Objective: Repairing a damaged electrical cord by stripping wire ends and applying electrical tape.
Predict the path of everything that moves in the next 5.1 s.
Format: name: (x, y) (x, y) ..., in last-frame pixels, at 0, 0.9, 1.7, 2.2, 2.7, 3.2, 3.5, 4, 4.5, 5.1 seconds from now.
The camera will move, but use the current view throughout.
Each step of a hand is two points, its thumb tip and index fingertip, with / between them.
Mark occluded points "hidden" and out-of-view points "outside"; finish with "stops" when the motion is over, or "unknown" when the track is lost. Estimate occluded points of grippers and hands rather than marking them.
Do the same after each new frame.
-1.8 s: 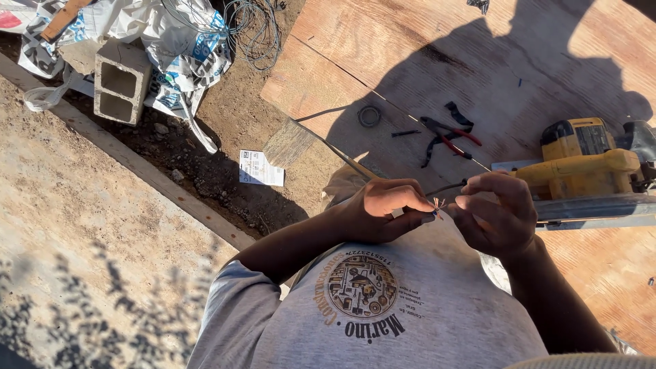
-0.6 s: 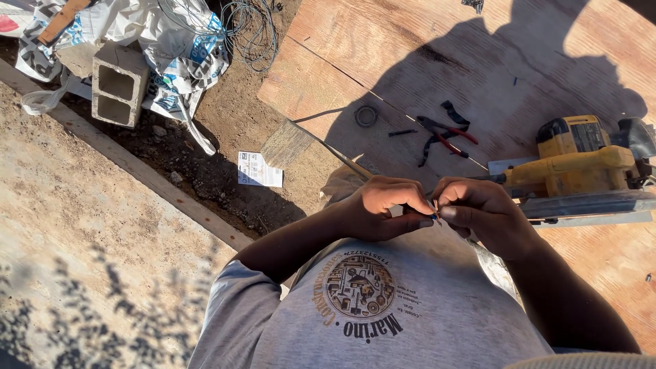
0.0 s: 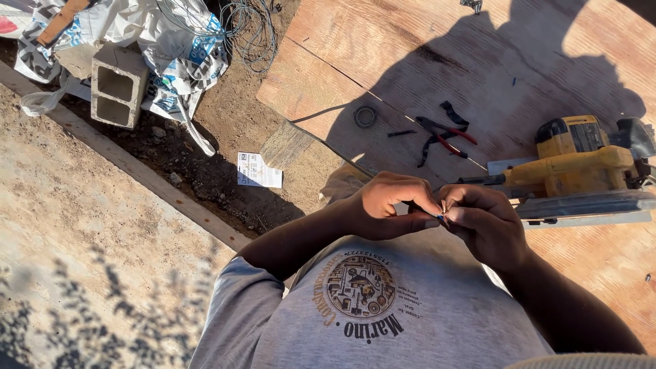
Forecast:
black electrical cord: (439, 215) (435, 213) (435, 216) (434, 218) (427, 214) (440, 203) (475, 182) (474, 178) (462, 172) (458, 170)
left hand: (437, 219)/(448, 212) (437, 216)/(442, 206) (429, 226)/(430, 216) (431, 228)/(434, 219) (433, 224)/(426, 195) (436, 207)/(452, 220) (472, 191)/(484, 177) (467, 186)/(477, 174) (459, 172)/(470, 161) (458, 175)/(469, 166)
right hand: (447, 209)/(450, 228) (455, 217)/(458, 194) (455, 218)/(448, 205) (452, 208)/(458, 226) (437, 227)/(440, 213) (443, 218)/(447, 206) (487, 185)/(507, 191) (491, 194)/(500, 195) (478, 170)/(470, 180) (467, 173)/(474, 175)

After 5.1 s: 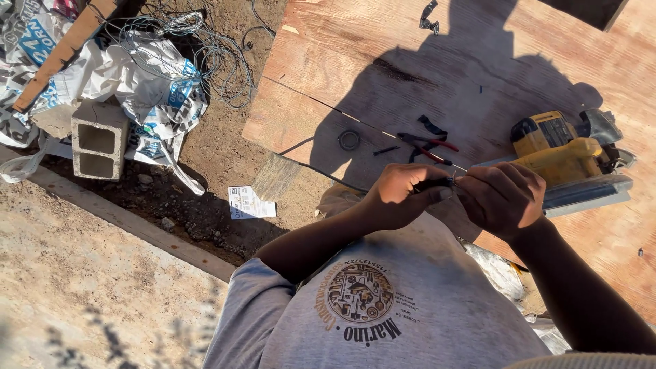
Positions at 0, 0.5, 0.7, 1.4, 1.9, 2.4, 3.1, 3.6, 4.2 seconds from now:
left hand: (448, 187)/(456, 178) (438, 180)/(447, 172) (440, 185)/(448, 180) (442, 185)/(454, 183) (442, 185)/(457, 184) (448, 194)/(454, 186) (444, 192)/(450, 185) (445, 195)/(447, 187) (435, 183)/(432, 195)
right hand: (456, 185)/(462, 185) (462, 179)/(471, 167) (451, 188)/(459, 183) (452, 189)/(457, 184) (448, 189)/(451, 180) (464, 188)/(463, 187) (482, 185)/(486, 177) (462, 190)/(464, 185) (467, 188)/(469, 175)

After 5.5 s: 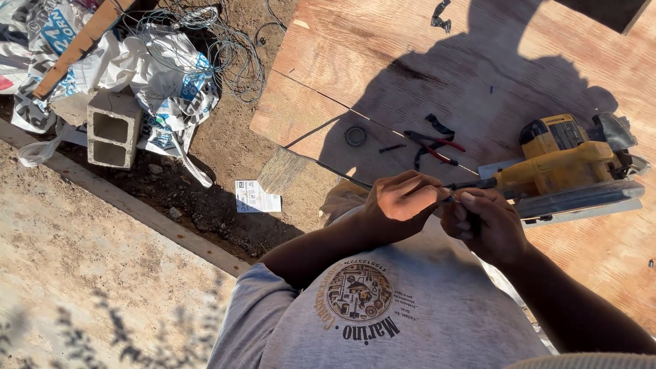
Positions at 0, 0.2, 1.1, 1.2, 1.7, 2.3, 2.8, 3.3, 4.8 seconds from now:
black electrical cord: (449, 196) (446, 193) (445, 194) (443, 192) (444, 198) (405, 177) (390, 176) (416, 191) (423, 196)
red-handled pliers: (430, 144) (430, 144) (430, 144) (430, 144) (430, 144) (431, 146) (443, 144) (468, 176) (464, 184)
long strip of used black tape: (435, 138) (435, 138) (435, 138) (435, 138) (435, 138) (435, 138) (439, 132) (398, 123) (398, 123)
left hand: (437, 189)/(436, 204) (439, 192)/(438, 198) (439, 195)/(441, 191) (432, 190)/(439, 184) (443, 200)/(442, 199) (408, 180)/(410, 161) (396, 177)/(395, 168) (420, 199)/(424, 184) (427, 206)/(433, 194)
right hand: (463, 196)/(464, 218) (455, 196)/(459, 179) (453, 196)/(454, 199) (455, 196)/(452, 212) (450, 202)/(455, 205) (431, 166)/(458, 143) (448, 151)/(452, 144) (506, 155)/(466, 148) (486, 162)/(469, 168)

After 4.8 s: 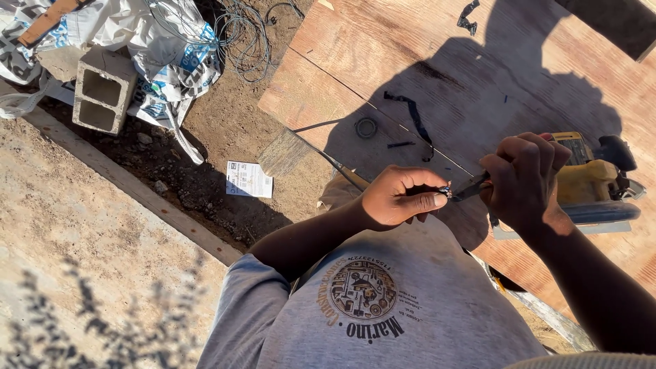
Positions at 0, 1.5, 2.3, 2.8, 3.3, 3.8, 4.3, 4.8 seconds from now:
black electrical cord: (439, 191) (443, 192) (435, 188) (443, 193) (443, 195) (448, 195) (455, 187) (434, 179)
red-handled pliers: (482, 182) (486, 188) (481, 183) (481, 189) (473, 189) (467, 189) (450, 205) (438, 140)
left hand: (442, 200)/(448, 190) (447, 201)/(451, 186) (441, 193)/(437, 186) (444, 201)/(449, 198) (446, 202)/(443, 210) (449, 201)/(447, 208) (450, 177)/(454, 178) (426, 178)/(441, 174)
right hand: (506, 163)/(488, 168) (526, 185)/(502, 173) (530, 181)/(498, 174) (492, 183)/(478, 170) (501, 170)/(481, 175) (483, 177)/(471, 181) (448, 232)/(429, 221) (446, 151)/(450, 132)

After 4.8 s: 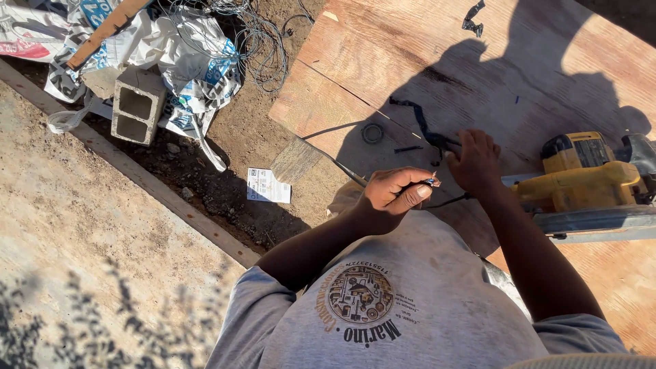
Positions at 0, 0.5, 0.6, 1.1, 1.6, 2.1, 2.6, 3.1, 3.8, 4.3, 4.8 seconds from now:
black electrical cord: (428, 183) (432, 193) (431, 194) (413, 187) (393, 184) (378, 177) (356, 168) (374, 169) (361, 158) (364, 169) (364, 159)
left hand: (420, 183)/(436, 178) (440, 202)/(437, 186) (440, 199)/(439, 189) (420, 199)/(421, 183) (395, 190)/(402, 183) (377, 180)/(384, 165) (349, 171)/(354, 163) (372, 174)/(374, 170) (355, 159)/(354, 161) (354, 171)/(354, 178) (360, 160)/(354, 165)
right hand: (455, 155)/(459, 135) (443, 193)/(443, 192) (443, 195)/(442, 194) (431, 198)/(436, 183) (401, 186)/(407, 184) (377, 187)/(386, 161) (386, 164)/(388, 160) (388, 173)/(386, 156) (365, 157)/(363, 156) (365, 168)/(361, 168) (385, 126)/(382, 126)

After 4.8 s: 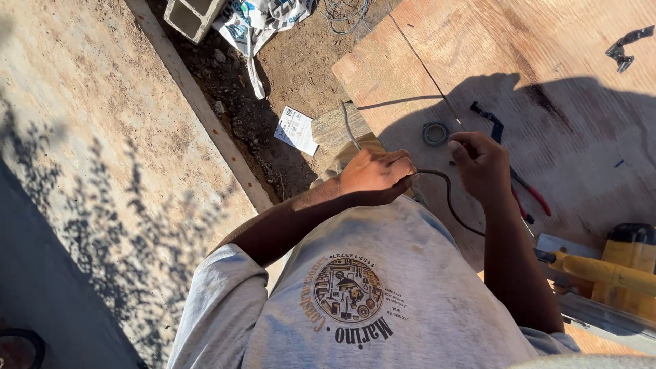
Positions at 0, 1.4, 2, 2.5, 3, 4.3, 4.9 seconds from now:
black electrical cord: (420, 172) (418, 172) (417, 175) (430, 181) stops
roll of black electrical tape: (435, 134) (439, 184) (435, 188) (437, 194) (436, 197) (445, 195) (447, 196)
left hand: (414, 172)/(406, 174) (434, 178)/(441, 165) (436, 181)/(441, 167) (437, 182)/(443, 180) (428, 179)/(424, 182) (424, 179)/(439, 155) (431, 185)/(437, 177)
right hand: (456, 138)/(451, 135) (425, 194)/(440, 164) (426, 197)/(444, 166) (433, 206)/(443, 171) (422, 220)/(453, 170) (424, 202)/(444, 171) (428, 203)/(441, 174)

